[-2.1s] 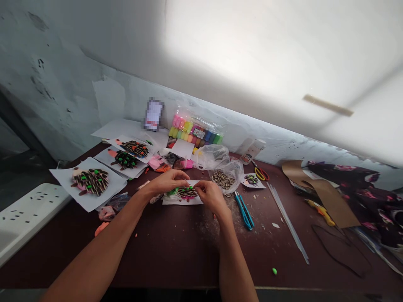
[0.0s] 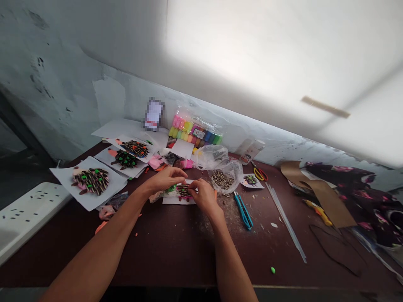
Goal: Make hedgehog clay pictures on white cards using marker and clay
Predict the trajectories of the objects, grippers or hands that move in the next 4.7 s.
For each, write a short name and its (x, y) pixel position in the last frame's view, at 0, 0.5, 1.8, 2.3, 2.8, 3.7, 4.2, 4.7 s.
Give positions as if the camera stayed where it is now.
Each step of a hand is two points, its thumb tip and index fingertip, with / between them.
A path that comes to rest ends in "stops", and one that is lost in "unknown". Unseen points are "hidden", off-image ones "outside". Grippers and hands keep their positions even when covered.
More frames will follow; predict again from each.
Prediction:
right hand: (191, 190)/(188, 190) (190, 189)/(188, 189) (193, 187)/(190, 187) (193, 187)/(189, 185) stops

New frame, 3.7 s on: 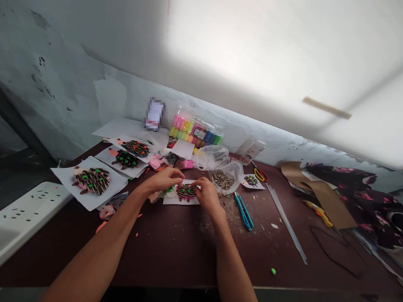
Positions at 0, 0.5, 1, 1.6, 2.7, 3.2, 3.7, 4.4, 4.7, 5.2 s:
left hand: (186, 180)/(185, 181) (186, 180)/(186, 180) (186, 180)/(186, 180) (186, 180)/(185, 180) (165, 178)/(170, 176) (165, 179)/(169, 179) (166, 178)/(171, 180) (167, 177)/(169, 179) (168, 180)/(170, 183) (171, 171)/(170, 173)
right hand: (195, 187)/(188, 185) (196, 187)/(189, 181) (196, 186)/(189, 183) (195, 185)/(188, 182) (202, 188)/(200, 188) (202, 189)/(200, 182) (201, 188)/(198, 185) (202, 188)/(199, 190) (203, 187)/(199, 187) (202, 185)/(198, 185)

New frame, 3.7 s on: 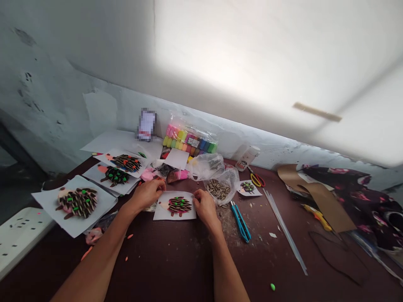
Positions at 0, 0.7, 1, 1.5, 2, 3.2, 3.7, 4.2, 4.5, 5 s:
white card with clay hedgehog: (176, 206) (177, 204) (179, 204) (176, 198) (176, 195) (176, 200) stops
left hand: (159, 191)/(164, 193) (160, 190)/(162, 192) (161, 193)/(163, 196) (164, 185)/(163, 186) (164, 182)/(161, 182) (159, 181)/(160, 184) (162, 187)/(169, 185) (164, 190)/(170, 188) stops
right hand: (196, 198)/(193, 196) (197, 198)/(194, 201) (198, 198)/(193, 198) (196, 196)/(192, 197) (190, 197)/(188, 197) (193, 199)/(187, 200) (199, 197)/(195, 195) (199, 197)/(195, 194) (199, 194)/(197, 194) (184, 196)/(177, 196)

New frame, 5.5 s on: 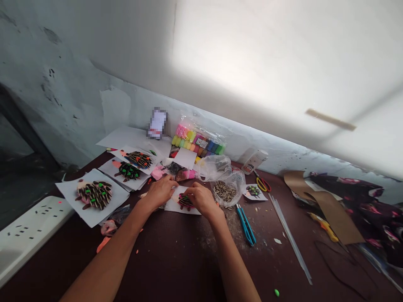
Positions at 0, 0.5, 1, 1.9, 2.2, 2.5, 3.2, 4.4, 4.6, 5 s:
right hand: (190, 195)/(183, 196) (189, 193)/(185, 196) (191, 193)/(189, 195) (193, 193)/(191, 194) (193, 194)/(191, 194) (195, 194)/(192, 195) (196, 195)/(189, 196) (200, 197)/(191, 195) stops

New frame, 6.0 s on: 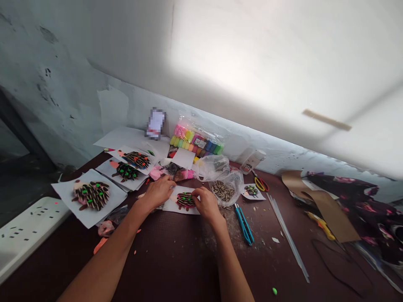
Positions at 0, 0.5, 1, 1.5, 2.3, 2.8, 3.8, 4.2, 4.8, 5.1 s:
right hand: (194, 197)/(190, 196) (194, 197)/(190, 195) (194, 195)/(189, 195) (194, 194)/(190, 193) (210, 196)/(206, 196) (216, 201)/(215, 201) (208, 194)/(204, 196) (193, 205)/(191, 207) stops

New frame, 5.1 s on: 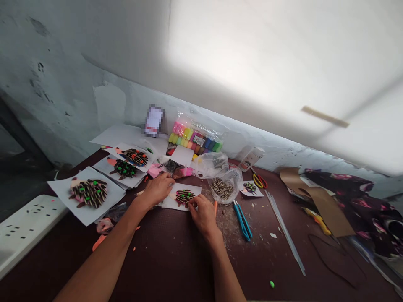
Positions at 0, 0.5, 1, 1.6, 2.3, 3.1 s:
right hand: (191, 203)/(188, 206) (190, 202)/(188, 205) (198, 202)/(194, 202) (202, 195)/(201, 195) (202, 191)/(199, 191) (205, 194)/(199, 193)

